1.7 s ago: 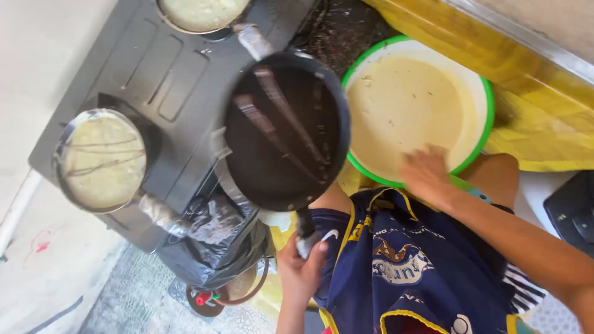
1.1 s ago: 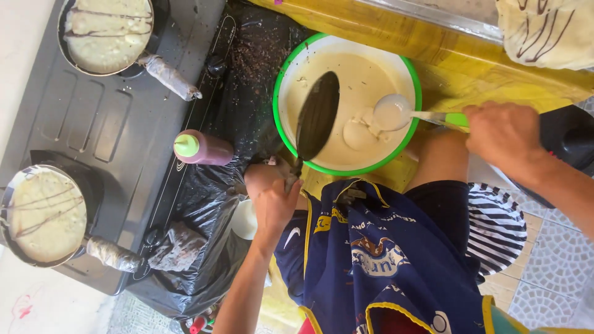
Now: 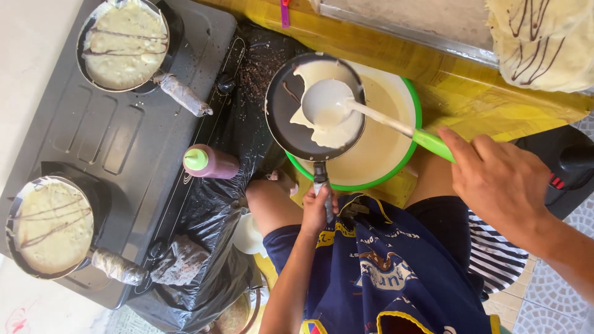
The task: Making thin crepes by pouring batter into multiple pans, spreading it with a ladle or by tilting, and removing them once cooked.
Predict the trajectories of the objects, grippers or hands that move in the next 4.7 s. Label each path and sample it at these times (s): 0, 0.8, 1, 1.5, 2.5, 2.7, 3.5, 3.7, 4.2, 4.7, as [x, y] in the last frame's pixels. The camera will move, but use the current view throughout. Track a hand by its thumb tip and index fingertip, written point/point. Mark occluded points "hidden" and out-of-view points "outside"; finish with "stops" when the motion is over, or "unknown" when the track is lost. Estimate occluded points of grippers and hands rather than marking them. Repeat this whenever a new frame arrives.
black frying pan with wrapped handle: [315, 108] [384, 131] [391, 128] [350, 118] [328, 132] [337, 134] [34, 233] [54, 222] stops
black frying pan with wrapped handle: [51, 227] [51, 227] [51, 227] [51, 227] [51, 227] [51, 227] [35, 146] [254, 99] outside outside
ladle with green handle: [385, 121] [411, 120] [423, 118] [407, 155] [404, 171] stops
left hand: [327, 187]/[330, 196] [352, 192]/[341, 210] [354, 195]/[344, 211] [312, 190]/[294, 197] [327, 192]/[318, 202] [349, 191]/[354, 198] [107, 254]/[130, 251] [101, 267]/[141, 244] unknown
right hand: [469, 150]/[443, 133] [461, 164]/[459, 138] [476, 166]/[477, 139] [441, 172]/[430, 160] [337, 199]/[333, 183] [168, 263]/[187, 245] [172, 208]/[143, 213] [346, 177]/[321, 169] [552, 115]/[572, 92] [541, 88]/[574, 55]

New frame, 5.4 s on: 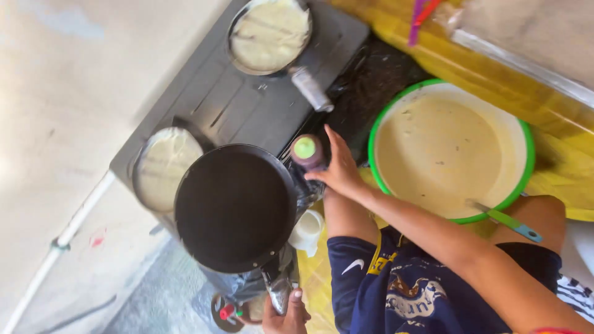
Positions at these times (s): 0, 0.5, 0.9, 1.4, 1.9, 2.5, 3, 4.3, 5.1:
black frying pan with wrapped handle: [236, 208] [366, 178] [434, 182] [296, 152] [215, 190] [324, 162] [325, 163] [328, 168] [362, 156]
ladle with green handle: [494, 214] [494, 214] [494, 214] [494, 214] [494, 214] [523, 167] [459, 131] [432, 142] [469, 166]
chocolate squeeze bottle with green cap: [309, 153] [424, 210] [509, 215] [410, 140] [305, 151] stops
left hand: [297, 288]/[295, 290] [363, 256]/[353, 271] [413, 254]/[397, 265] [326, 248]/[325, 255] [299, 287]/[301, 283] [346, 259]/[346, 271] [345, 256]/[346, 269] [344, 256]/[346, 271] [357, 240]/[341, 253]
right hand: [308, 177]/[325, 132] [404, 225]/[418, 189] [492, 225]/[502, 193] [392, 163]/[413, 126] [372, 184]/[375, 167] [562, 176]/[557, 186] [490, 156]/[479, 136] [457, 162]/[447, 149] [525, 191]/[500, 169]

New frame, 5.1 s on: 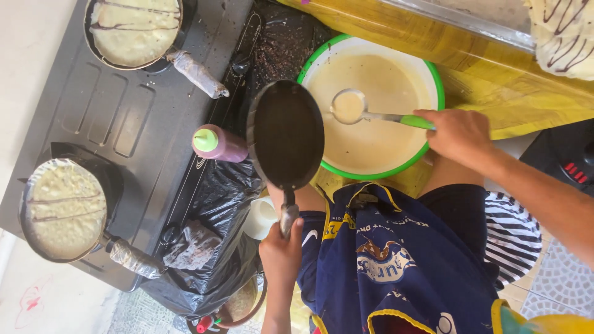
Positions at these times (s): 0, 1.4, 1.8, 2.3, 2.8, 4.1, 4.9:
black frying pan with wrapped handle: [286, 135] [333, 90] [341, 66] [375, 117] [377, 91] [379, 75] [392, 79]
ladle with green handle: [388, 118] [413, 74] [416, 106] [415, 99] [460, 91] [464, 94] [434, 145]
left hand: [299, 221]/[289, 238] [334, 176]/[336, 189] [338, 159]/[343, 173] [340, 155]/[335, 176] [339, 176]/[333, 185] [342, 166]/[336, 178] [329, 163]/[302, 173]
right hand: [436, 131]/[414, 114] [489, 111]/[456, 93] [507, 144]/[471, 123] [481, 138]/[460, 105] [516, 143]/[510, 116] [525, 152]/[528, 127] [478, 175]/[472, 179]

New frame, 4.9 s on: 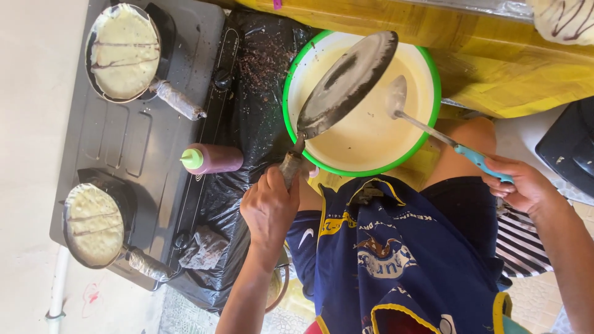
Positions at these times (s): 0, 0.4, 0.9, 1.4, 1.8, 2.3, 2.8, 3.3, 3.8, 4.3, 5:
black frying pan with wrapped handle: [347, 83] [354, 85] [349, 78] [334, 113] [320, 95] [136, 47] [136, 65] stops
black frying pan with wrapped handle: [123, 53] [123, 53] [123, 53] [123, 53] [124, 50] outside [431, 27] outside outside [185, 172] [299, 153]
ladle with green handle: [434, 133] [432, 140] [405, 153] [409, 150] [414, 152] [420, 155] stops
chocolate squeeze bottle with green cap: [213, 159] [213, 159] [213, 159] [213, 159] [213, 159] [213, 159] [213, 159] [213, 159] [213, 159] [261, 156] [356, 152]
left hand: [303, 169]/[278, 181] [303, 174]/[277, 184] [298, 171]/[275, 174] [332, 175]/[333, 196] [329, 174]/[328, 194] [194, 87]/[208, 95] [207, 129]/[239, 98] [348, 159]/[368, 167] [398, 120]/[400, 110] [260, 242]/[268, 245] [323, 226]/[317, 238]
right hand: [485, 162]/[479, 166] [485, 167]/[473, 172] [433, 172]/[426, 160] [423, 172]/[419, 149] [171, 87]/[190, 101] [315, 17]/[294, 20] [492, 123]/[457, 116] outside [542, 24]/outside [266, 163]/[266, 145] [343, 174]/[350, 129]

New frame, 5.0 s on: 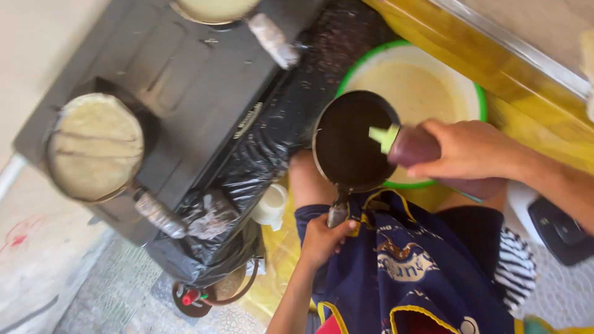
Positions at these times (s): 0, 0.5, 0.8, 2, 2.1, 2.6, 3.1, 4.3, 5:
black frying pan with wrapped handle: [357, 142] [413, 146] [397, 129] [376, 136] [375, 132] [399, 117] [382, 103] [463, 137] [426, 124]
ladle with green handle: [447, 182] [447, 182] [447, 182] [451, 155] [472, 147] [480, 146] [489, 106] [497, 134] [531, 139]
chocolate squeeze bottle with green cap: [432, 156] [482, 171] [484, 153] [269, 116] stops
left hand: [354, 221]/[342, 232] [392, 215]/[372, 222] [375, 206]/[361, 218] [353, 202]/[341, 220] [349, 194]/[338, 213] [363, 165]/[351, 182] [350, 162]/[349, 180] [413, 189]/[393, 201] [379, 185]/[359, 192]
right hand: [410, 174]/[421, 134] [465, 185]/[485, 159] [457, 162]/[483, 141] [473, 168]/[472, 174] [501, 162]/[497, 167] [527, 180]/[531, 162] [530, 153]/[539, 131] [532, 187]/[535, 168] [559, 194]/[559, 178]

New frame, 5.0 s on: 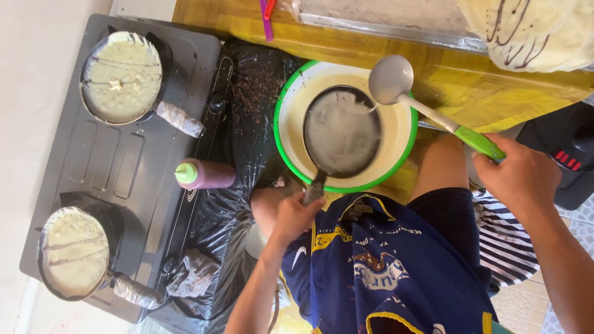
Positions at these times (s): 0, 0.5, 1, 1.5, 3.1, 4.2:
black frying pan with wrapped handle: [74, 253] [74, 253] [74, 253] [74, 253] outside [239, 137]
black frying pan with wrapped handle: [343, 132] [333, 146] [305, 146] [290, 159] hidden [55, 263]
ladle with green handle: [434, 115] [392, 166] [399, 168] hidden [404, 172] [404, 172]
left hand: [322, 200]/[307, 212] [286, 205]/[288, 215] [309, 200]/[299, 212] [288, 197]/[293, 209] [240, 235]/[274, 233] [354, 220]/[334, 202]
right hand: [481, 155]/[481, 139] [412, 186]/[422, 189] [415, 174]/[408, 161] [181, 266]/[192, 251] [555, 115]/[577, 85] [348, 183]/[324, 221]

